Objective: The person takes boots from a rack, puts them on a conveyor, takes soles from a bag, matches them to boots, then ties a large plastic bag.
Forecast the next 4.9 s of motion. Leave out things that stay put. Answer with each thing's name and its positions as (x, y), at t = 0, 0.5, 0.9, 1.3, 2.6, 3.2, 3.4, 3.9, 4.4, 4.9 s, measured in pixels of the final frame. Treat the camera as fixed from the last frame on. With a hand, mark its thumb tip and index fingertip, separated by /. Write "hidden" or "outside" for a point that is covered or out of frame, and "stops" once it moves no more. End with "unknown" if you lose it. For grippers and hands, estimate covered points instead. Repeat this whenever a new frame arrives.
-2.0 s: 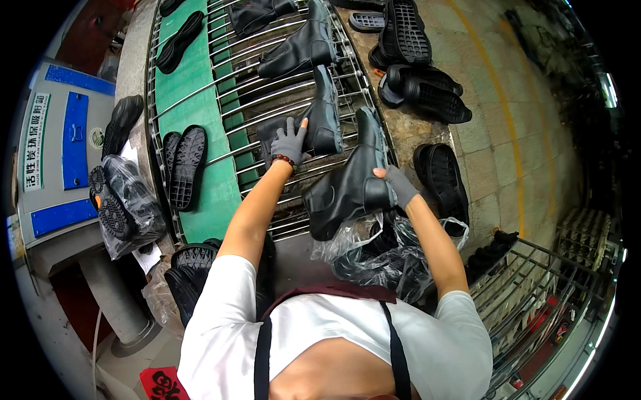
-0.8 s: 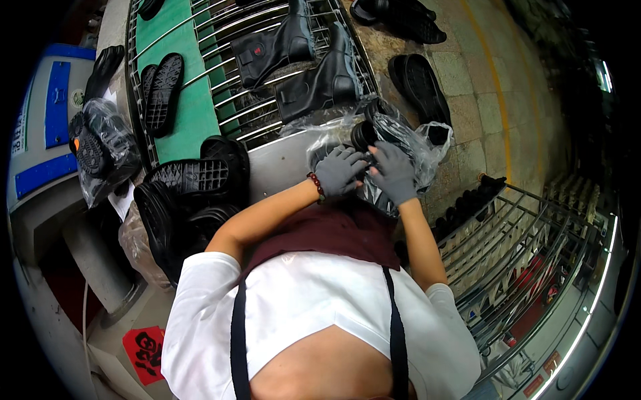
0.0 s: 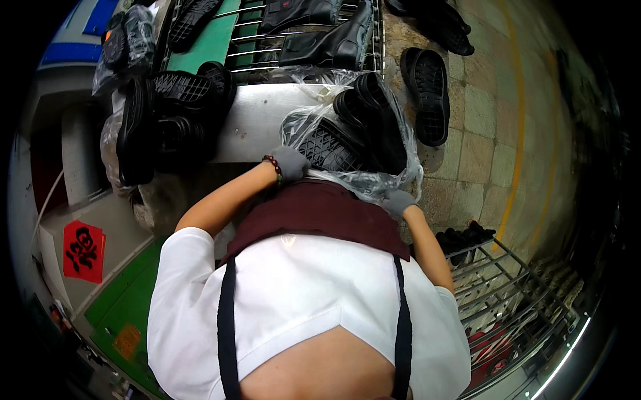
clear plastic bag: (351, 140) (357, 133) (350, 128) (364, 123) (325, 135) (325, 135) (325, 135) (355, 116) (350, 114) (371, 159)
stack of black rubber soles: (329, 148) (323, 141) (427, 147) (427, 170) (264, 86) (139, 124) (134, 108) (169, 108) (154, 118) (154, 118)
left hand: (301, 172)/(301, 172) (292, 158)/(290, 156) (314, 123)/(307, 126) (377, 80)/(383, 75) (226, 95)/(228, 85) (126, 149)/(125, 122) (119, 132)/(120, 101) (153, 118)/(146, 93) (227, 109)/(231, 79) (341, 127)/(358, 118)
right hand: (384, 201)/(387, 201) (344, 158)/(351, 146) (418, 169)/(431, 166) (426, 185)/(420, 171) (290, 94)/(292, 77) (155, 108)/(150, 101) (168, 105)/(173, 89) (386, 165)/(401, 143) (326, 121)/(326, 120) (354, 185)/(356, 191)

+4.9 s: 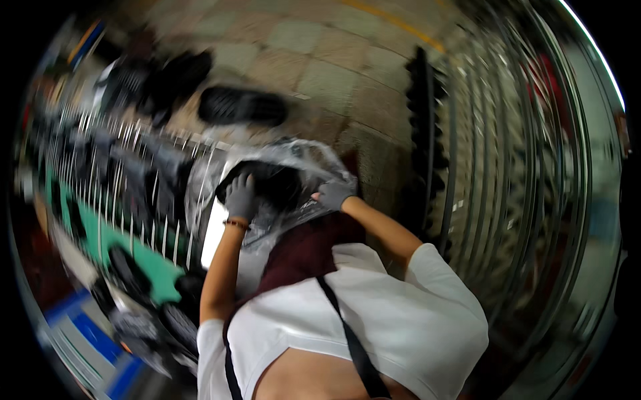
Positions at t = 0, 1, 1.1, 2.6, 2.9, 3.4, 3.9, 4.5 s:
clear plastic bag: (275, 185) (261, 200) (253, 200) (242, 135) (306, 35) (299, 61) (208, 97) (241, 388)
black rubber sole: hidden (283, 203) (283, 198) (266, 206) (281, 214) (219, 238) (214, 243) (214, 243)
black rubber sole: (262, 182) (240, 200) (232, 203) (199, 258) (199, 258) hidden hidden hidden
left hand: (255, 193)/(251, 176) (225, 192)/(223, 186) (218, 196)/(217, 190) (252, 219)/(254, 190) (261, 220)/(267, 212) (211, 247)/(209, 248) (224, 222)/(184, 218) (224, 347)/(199, 324)
right hand: (312, 197)/(321, 195) (301, 184)/(300, 166) (304, 180)/(302, 163) (262, 156)/(250, 146) (308, 52)/(310, 38) (304, 75)/(316, 58) (239, 106)/(239, 97) (223, 294)/(215, 293)

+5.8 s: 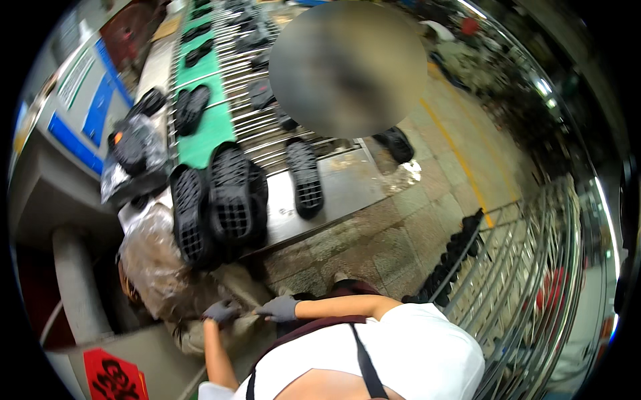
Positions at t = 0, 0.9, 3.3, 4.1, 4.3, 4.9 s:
left hand: (237, 306)/(235, 305) (535, 259)/(556, 240) (576, 214)/(583, 201) (489, 172)/(485, 166) (495, 164)/(493, 158) (490, 150)/(486, 146)
right hand: (267, 318)/(256, 312) (410, 305)/(409, 303) (585, 246)/(588, 244) (475, 217)/(473, 218) (481, 205)/(479, 206) (482, 187)/(481, 193)

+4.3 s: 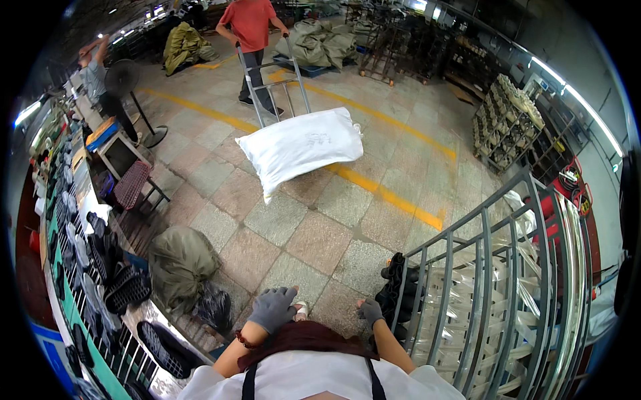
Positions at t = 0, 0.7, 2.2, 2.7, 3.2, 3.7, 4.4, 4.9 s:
large white woven sack: (301, 147) (301, 147) (214, 181) (183, 165) (169, 162) (189, 195) (203, 258) (192, 314)
left hand: (299, 307)/(294, 289) (327, 207)/(321, 200) (263, 222)/(239, 213) (204, 194)/(194, 193) (183, 191)/(180, 189) (200, 225)/(199, 224) (223, 301)/(222, 298) (221, 359)/(220, 358)
right hand: (358, 303)/(357, 304) (376, 221)/(382, 224) (254, 193)/(259, 198) (204, 174)/(210, 174) (200, 179)/(199, 166) (238, 209)/(237, 208) (247, 275)/(247, 272) (233, 334)/(235, 328)

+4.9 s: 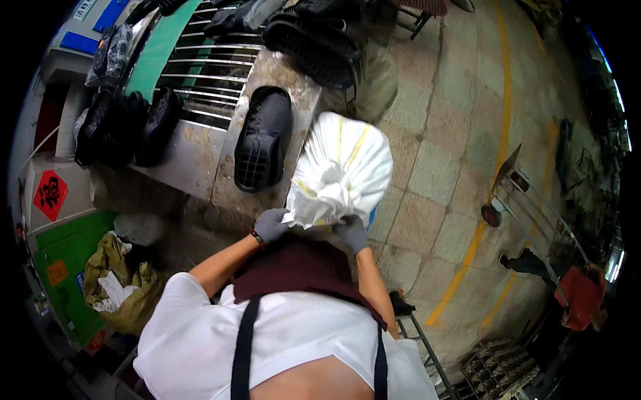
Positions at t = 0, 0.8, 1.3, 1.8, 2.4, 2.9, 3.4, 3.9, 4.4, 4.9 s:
large white woven sack: (340, 172) (330, 189) (327, 188) (327, 188) (327, 188) (324, 190) (325, 188) (329, 181) (334, 187) (330, 188)
green tie string: hidden (327, 201) (317, 198) (316, 194) (318, 192) (337, 195) (342, 191) (339, 198) (326, 180) (297, 204)
left hand: (297, 226)/(294, 218) (284, 242)/(292, 241) (309, 191)/(303, 189) (306, 190)/(302, 189) (310, 185)/(309, 187) (308, 207)/(317, 192) (323, 192)/(327, 188) (318, 198)/(320, 192) (325, 183)/(322, 178) (305, 178)/(312, 180)
right hand: (334, 226)/(337, 219) (338, 217)/(350, 204) (287, 230)/(291, 225) (327, 203)/(329, 206) (308, 199)/(317, 201) (370, 193)/(362, 200) (373, 183)/(363, 191) (366, 199)/(357, 202) (327, 189)/(330, 189) (329, 207)/(324, 200)

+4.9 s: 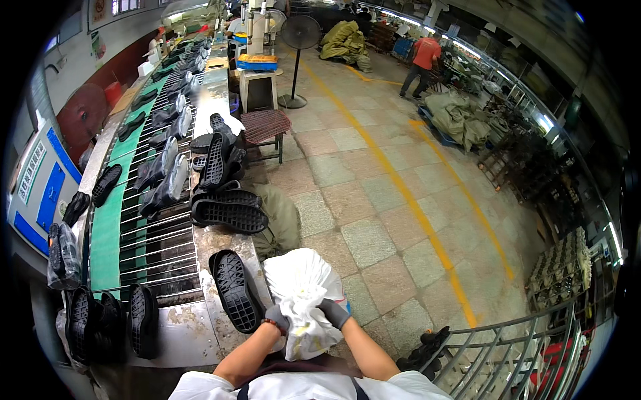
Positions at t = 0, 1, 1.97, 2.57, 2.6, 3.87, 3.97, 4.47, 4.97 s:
black rubber sole: (143, 320) (143, 320) (143, 320) (143, 320) (143, 320) (141, 320) (142, 318) (103, 241) (110, 263)
green tie string: (290, 314) (267, 388) (99, 397) hidden hidden hidden hidden hidden hidden
left hand: (282, 304)/(288, 302) (261, 396)/(258, 390) unknown
right hand: (313, 307)/(306, 305) (273, 385)/(275, 388) (95, 376)/(97, 381) (125, 387)/(127, 386) (125, 388)/(127, 387) (268, 375)/(269, 375) (267, 373)/(268, 374) (270, 381)/(271, 381) (258, 398)/outside

